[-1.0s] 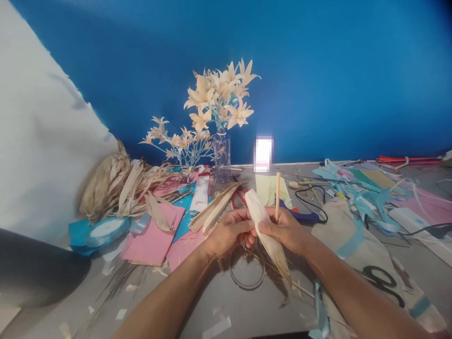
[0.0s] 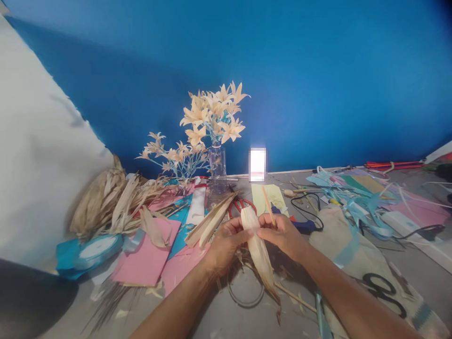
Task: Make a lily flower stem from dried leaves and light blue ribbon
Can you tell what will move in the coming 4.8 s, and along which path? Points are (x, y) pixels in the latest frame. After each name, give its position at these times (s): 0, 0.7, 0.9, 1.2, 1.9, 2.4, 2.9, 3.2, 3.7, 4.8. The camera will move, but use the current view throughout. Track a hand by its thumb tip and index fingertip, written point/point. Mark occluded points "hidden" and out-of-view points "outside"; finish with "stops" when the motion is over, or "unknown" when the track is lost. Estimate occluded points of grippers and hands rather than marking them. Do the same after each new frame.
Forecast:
long husk-wrapped stick: (270, 209) (274, 201) (279, 205) (267, 211) (281, 251) (268, 229) (272, 225) (274, 220) stops
wide dried corn husk: (258, 250) (156, 264) (171, 226) hidden hidden hidden hidden hidden hidden hidden
narrow dried husk strip: hidden (269, 235) (269, 241) (257, 240) (257, 251) (259, 259) (261, 254) (263, 253) (260, 249) (265, 249)
curved dried husk strip: hidden hidden hidden hidden (231, 235) (197, 225) stops
left hand: (257, 231)/(257, 227) (121, 216)/(134, 219) (162, 198)/(157, 194) (249, 230)/(244, 226) (229, 211)/(227, 219) (261, 257)/(249, 259) (257, 244)/(255, 254) (260, 257)/(244, 261) (261, 252)/(249, 255) (259, 243)/(251, 252)
right hand: (256, 233)/(260, 237) (265, 215)/(267, 223) (261, 216)/(263, 226) (250, 235)/(256, 241) (265, 259)/(268, 261) (266, 264)/(267, 261) (271, 260)/(274, 258) (272, 257)/(273, 256) (271, 253)/(273, 253) (275, 262)/(272, 252)

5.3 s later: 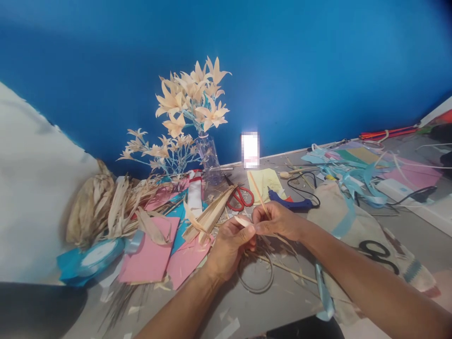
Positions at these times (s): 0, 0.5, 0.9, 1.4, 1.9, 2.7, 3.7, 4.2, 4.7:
long husk-wrapped stick: (261, 202) (261, 203) (260, 200) (260, 202) (261, 204) (262, 202) (346, 192) (349, 205) (349, 205)
narrow dried husk strip: (247, 224) (246, 223) (244, 227) (252, 231) (253, 237) (247, 218) (240, 229) (246, 223) (236, 209)
left hand: (254, 227)/(249, 231) (257, 231)/(251, 232) (252, 229)/(250, 234) (253, 230)/(249, 236) (253, 230)/(247, 238) (244, 217)/(247, 225) (246, 220)/(241, 218) (251, 221)/(247, 225) (239, 214)/(236, 221)
right hand: (255, 230)/(259, 232) (255, 227)/(258, 229) (254, 229)/(257, 231) (258, 235)/(262, 235) (262, 239)/(264, 239) (249, 229)/(255, 227) (338, 190)/(340, 198) unknown

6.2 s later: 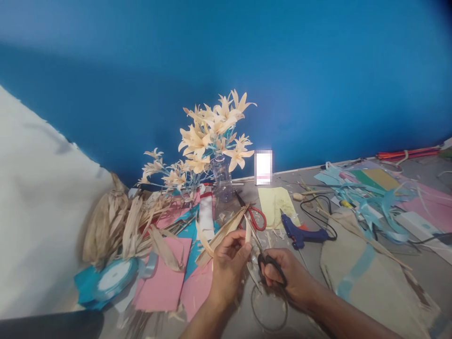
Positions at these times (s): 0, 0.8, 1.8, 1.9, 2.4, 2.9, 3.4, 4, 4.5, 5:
black-handled scissors: (264, 259) (282, 239) (279, 249) (278, 248) (262, 256) (260, 266) (261, 269) stops
narrow dried husk strip: (248, 235) (255, 253) (251, 250) (242, 244) (234, 239) (233, 240) (232, 239) stops
left hand: (251, 244)/(249, 239) (255, 258)/(250, 267) (252, 252)/(256, 256) (253, 250)/(254, 252) (236, 239)/(237, 246) (233, 238)/(235, 244) (229, 237)/(232, 240) (229, 238)/(232, 243) (236, 243)/(237, 251) unknown
right hand: (267, 269)/(269, 280) (275, 249)/(275, 253) (261, 255)/(267, 247) (261, 257)/(267, 249) (272, 261)/(260, 273) (275, 274)/(263, 287) (276, 278)/(264, 289) (266, 284)/(269, 289) (271, 285)/(269, 293) (268, 286)/(271, 292)

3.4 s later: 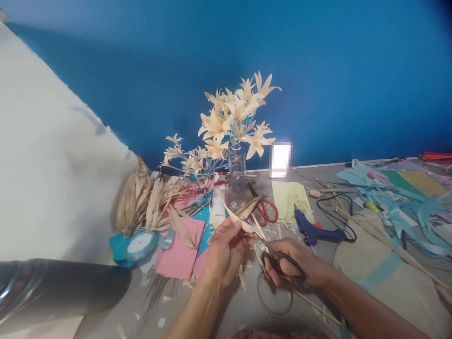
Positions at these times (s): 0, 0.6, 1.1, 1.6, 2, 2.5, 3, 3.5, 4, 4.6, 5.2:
left hand: (241, 222)/(244, 225) (241, 223)/(244, 228) (247, 228)/(248, 236) unknown
right hand: (286, 265)/(272, 274) (275, 270)/(276, 275) (280, 271)/(276, 279) (277, 272)/(278, 278) (272, 273)/(278, 275) (271, 275)/(278, 276) (269, 273)/(277, 276) (266, 274)/(277, 277) (269, 268)/(279, 276) (280, 275)/(283, 283) (286, 270)/(284, 282)

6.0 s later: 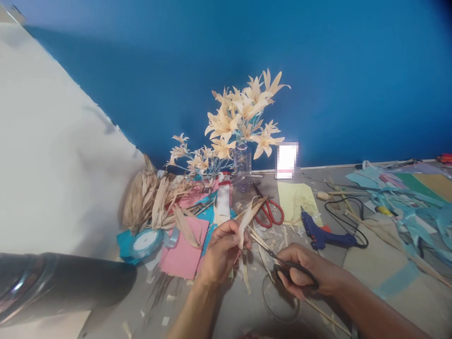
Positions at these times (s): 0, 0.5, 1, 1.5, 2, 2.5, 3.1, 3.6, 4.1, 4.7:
black-handled scissors: (281, 262) (280, 265) (279, 266) (274, 254) (272, 259) (274, 260) (274, 262) (274, 262) (274, 263) (274, 266)
narrow dried husk strip: (244, 224) (245, 241) (241, 245) (242, 227) (235, 226) (239, 230) (239, 231) stops
left hand: (240, 238)/(240, 240) (243, 252)/(241, 258) (239, 242)/(239, 250) (232, 234)/(238, 232) (235, 226)/(233, 231) (240, 230)/(237, 235) (240, 230)/(236, 236) (243, 232)/(239, 236) (242, 233)/(238, 238) (242, 236)/(237, 239)
right hand: (296, 278)/(292, 291) (293, 285)/(294, 294) (283, 289)/(291, 291) (270, 270)/(283, 272) (268, 276)/(282, 275) (273, 279)/(284, 280) (276, 285)/(285, 284) (275, 282)/(284, 282) (275, 283)/(286, 286) (273, 285)/(284, 289)

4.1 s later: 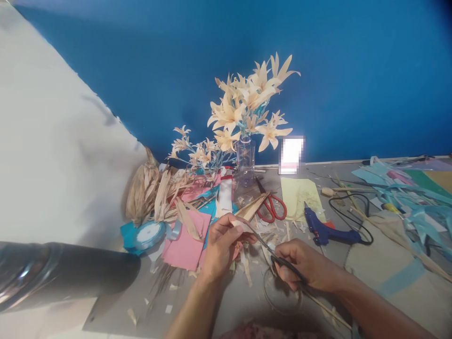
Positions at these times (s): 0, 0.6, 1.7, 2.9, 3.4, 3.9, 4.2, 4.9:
black-handled scissors: (276, 257) (276, 260) (291, 238) (275, 258) (287, 238) (290, 241) (300, 224) (293, 232)
narrow dried husk strip: (241, 226) (241, 228) (270, 239) (250, 235) (264, 238) (276, 257) (276, 241) (276, 239)
left hand: (245, 227)/(241, 232) (244, 230)/(240, 233) (273, 242)/(271, 248) (252, 238)/(248, 242) (267, 241)/(263, 243) (276, 249)/(271, 256) (272, 242)/(266, 244) (281, 246)/(274, 246)
right hand: (276, 277)/(287, 280) (275, 279)/(286, 283) (276, 250)/(279, 244) (275, 271)/(291, 283) (274, 252)/(275, 242) (282, 263)/(283, 253) (288, 237)/(286, 233) (278, 247)/(281, 236)

